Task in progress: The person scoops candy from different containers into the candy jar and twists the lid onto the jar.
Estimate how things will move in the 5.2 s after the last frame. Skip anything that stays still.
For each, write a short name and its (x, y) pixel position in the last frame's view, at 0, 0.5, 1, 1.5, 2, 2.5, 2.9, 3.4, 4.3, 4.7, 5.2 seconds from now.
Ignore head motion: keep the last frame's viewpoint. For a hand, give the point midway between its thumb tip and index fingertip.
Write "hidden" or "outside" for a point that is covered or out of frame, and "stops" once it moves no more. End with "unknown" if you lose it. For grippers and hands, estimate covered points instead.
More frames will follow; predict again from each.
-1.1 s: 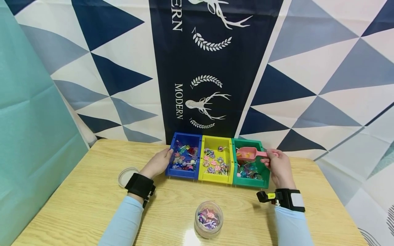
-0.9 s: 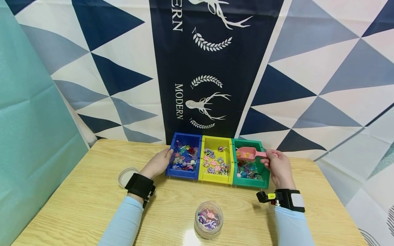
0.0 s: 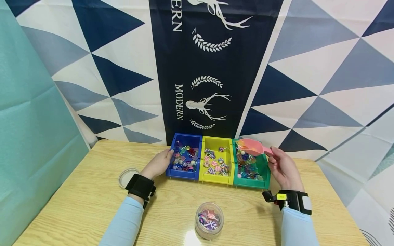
pink plastic scoop: (254, 147) (234, 165) (222, 193) (228, 185) (253, 153) (253, 153) (251, 157) (250, 158) (248, 153) (246, 152) (251, 151)
scoopful of orange and yellow candy: (246, 147) (227, 170) (216, 203) (209, 218) stops
right hand: (278, 148) (254, 152) (235, 169) (246, 163) (273, 145) (265, 151) (267, 152) (270, 150) (267, 149) (267, 150) (277, 150)

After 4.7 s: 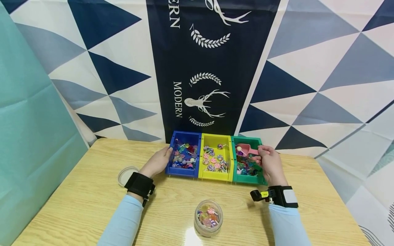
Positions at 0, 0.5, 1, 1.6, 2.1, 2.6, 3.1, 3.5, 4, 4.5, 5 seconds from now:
pink plastic scoop: (246, 150) (250, 148) (255, 146) (248, 148) (219, 184) (218, 195) (209, 215) (197, 200) (210, 186) (217, 197) (238, 160)
scoopful of cream and purple lollipops: (239, 149) (243, 146) (249, 144) (241, 149) (214, 192) (208, 215) stops
right hand: (266, 147) (276, 148) (281, 149) (274, 142) (236, 162) (231, 174) (224, 185) (212, 181) (227, 170) (232, 178) (257, 150)

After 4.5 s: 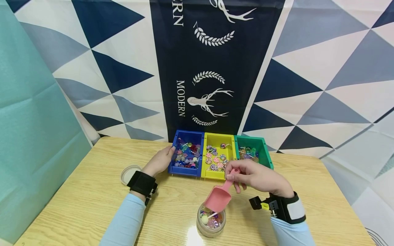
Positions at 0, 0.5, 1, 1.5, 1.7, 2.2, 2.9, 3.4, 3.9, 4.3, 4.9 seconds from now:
pink plastic scoop: (220, 197) (241, 159) (260, 148) (253, 155) (252, 157) (249, 154) (253, 152) (252, 151) (258, 151) (257, 151) (231, 173)
scoopful of multicolored candy: hidden hidden hidden hidden hidden hidden (244, 152) (244, 151) (250, 150) (252, 150) (228, 178)
right hand: (235, 178) (261, 150) (272, 148) (268, 150) (272, 149) (268, 149) (277, 149) (276, 150) (284, 150) (283, 148) (251, 153)

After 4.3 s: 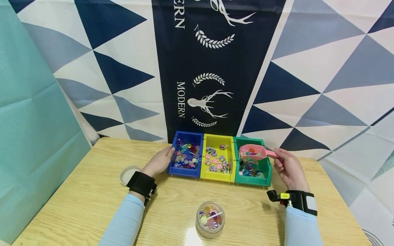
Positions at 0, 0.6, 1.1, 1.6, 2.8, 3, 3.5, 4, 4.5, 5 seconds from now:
pink plastic scoop: (255, 152) (230, 174) (220, 197) (226, 192) (257, 157) (258, 160) (250, 161) (254, 157) (253, 156) (256, 151)
scoopful of multicolored candy: (251, 151) (227, 178) (216, 206) (213, 217) stops
scoopful of magenta and yellow candy: hidden hidden hidden hidden hidden hidden hidden (245, 159) (247, 156) (251, 152)
right hand: (282, 149) (250, 154) (232, 172) (240, 170) (268, 155) (270, 153) (272, 152) (281, 150) stops

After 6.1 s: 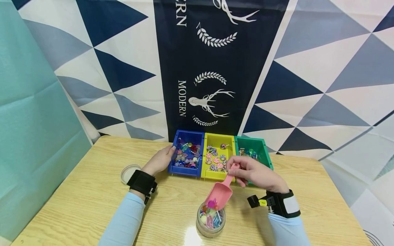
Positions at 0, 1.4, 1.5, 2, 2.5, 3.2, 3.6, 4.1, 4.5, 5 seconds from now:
pink plastic scoop: (220, 193) (253, 156) (255, 161) (254, 171) stops
round white jar lid: (130, 174) (130, 174) (130, 174) (130, 174) (130, 174) (130, 174) (139, 175) (151, 176) (162, 177) (214, 199)
left hand: (181, 146) (181, 145) (182, 145) (182, 145) (182, 145) (181, 145) (163, 153) (150, 170) (177, 175) (216, 203)
right hand: (236, 172) (274, 157) (274, 161) (268, 178) (259, 181) (262, 176) (260, 177) (259, 178) (257, 179) (229, 200)

